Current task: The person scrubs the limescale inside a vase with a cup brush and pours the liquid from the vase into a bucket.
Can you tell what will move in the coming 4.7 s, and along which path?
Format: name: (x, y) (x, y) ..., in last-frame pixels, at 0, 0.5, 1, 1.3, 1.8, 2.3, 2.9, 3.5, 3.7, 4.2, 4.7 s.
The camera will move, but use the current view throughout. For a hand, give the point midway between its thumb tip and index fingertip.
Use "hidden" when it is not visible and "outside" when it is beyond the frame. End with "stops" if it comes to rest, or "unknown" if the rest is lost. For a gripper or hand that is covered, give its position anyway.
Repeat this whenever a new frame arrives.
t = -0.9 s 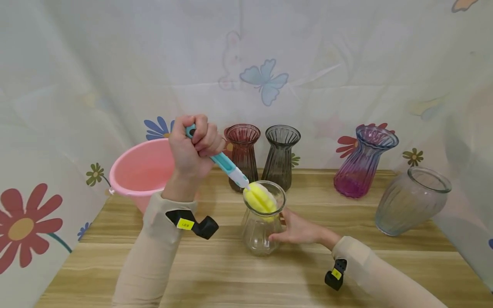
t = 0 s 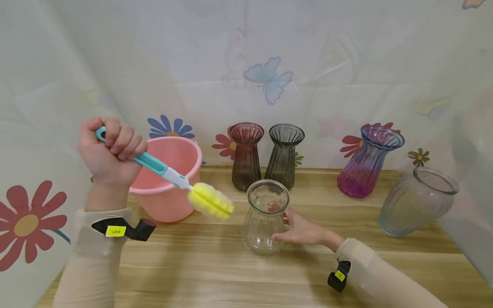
teal-handled yellow sponge brush: (174, 177) (195, 201) (204, 211) (206, 215) (203, 227) stops
small clear flared glass vase: (266, 218) (266, 218) (266, 218) (266, 218) (265, 218) (265, 219) (266, 218) (266, 218) (265, 219) (264, 216) (253, 199)
left hand: (119, 133) (220, 146) (239, 160) (239, 170) (233, 183) (231, 191) (244, 174) (162, 146) (143, 147) (132, 156) (131, 157)

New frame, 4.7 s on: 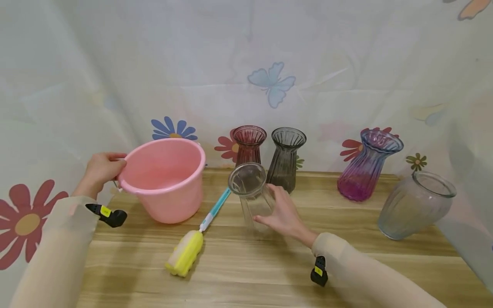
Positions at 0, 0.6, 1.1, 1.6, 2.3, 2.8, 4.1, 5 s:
small clear flared glass vase: (255, 200) (227, 165) (218, 150) (213, 139) (216, 144) (210, 154) (258, 209) (307, 196)
left hand: (134, 158) (134, 158) (134, 158) (134, 158) (134, 155) (201, 156) (261, 203) (267, 211)
right hand: (263, 199) (241, 171) (227, 145) (218, 141) (226, 142) (225, 163) (265, 207) (312, 196)

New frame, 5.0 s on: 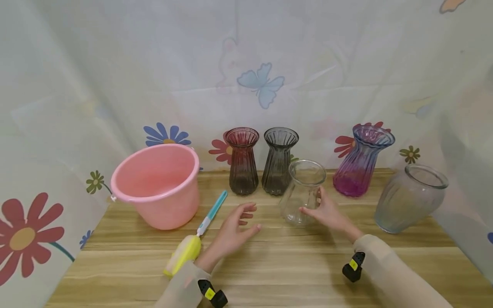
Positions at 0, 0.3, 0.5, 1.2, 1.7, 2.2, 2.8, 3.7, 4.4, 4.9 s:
small clear flared glass vase: (302, 194) (314, 183) (315, 177) (311, 167) stops
rounded smoky ribbed glass vase: (410, 199) (410, 199) (410, 199) (410, 199) (410, 199) (410, 199) (410, 199) hidden (405, 202) (366, 203)
left hand: (263, 212) (264, 217) (264, 220) (265, 223) (264, 224) (263, 225) (261, 228) (295, 225) (318, 224) (331, 214)
right hand: (307, 195) (318, 186) (318, 179) (314, 168) (313, 166) (321, 172) (388, 167) unknown

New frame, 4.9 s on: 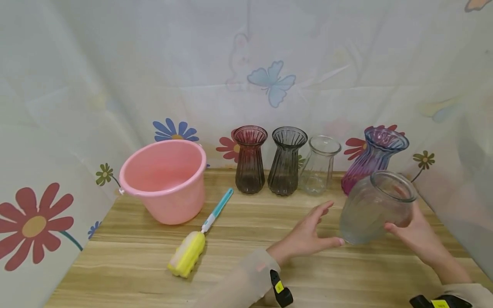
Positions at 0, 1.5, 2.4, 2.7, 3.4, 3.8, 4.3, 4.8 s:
teal-handled yellow sponge brush: (207, 225) (207, 225) (207, 225) (207, 225) (205, 225) (210, 220) (209, 218) (209, 207)
rounded smoky ribbed glass vase: (376, 208) (269, 209) stops
left hand: (339, 218) (260, 207) (247, 199) (243, 192) (233, 194) (241, 188) (249, 177) (228, 151)
right hand: (387, 201) (279, 200) (281, 208) (279, 213) (275, 217) stops

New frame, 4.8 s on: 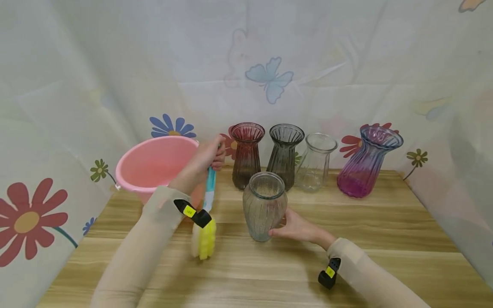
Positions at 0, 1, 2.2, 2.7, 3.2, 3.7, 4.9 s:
teal-handled yellow sponge brush: (208, 202) (186, 149) (241, 153) (251, 173) (253, 180) (257, 191) (259, 183)
left hand: (226, 147) (123, 120) (219, 98) (239, 122) (245, 132) (261, 148) (261, 132)

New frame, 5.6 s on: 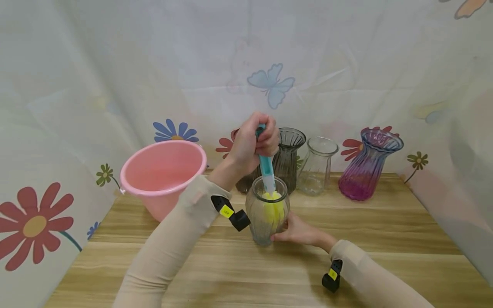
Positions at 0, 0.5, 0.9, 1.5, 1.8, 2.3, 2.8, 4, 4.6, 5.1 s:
teal-handled yellow sponge brush: (269, 181) (267, 189) (268, 201) (273, 181) (272, 180) (268, 201) (270, 200) (271, 191) (268, 199) (271, 180)
left hand: (268, 131) (267, 143) (274, 158) (281, 130) (278, 128) (276, 154) (280, 157) (279, 148) (277, 156) (276, 127)

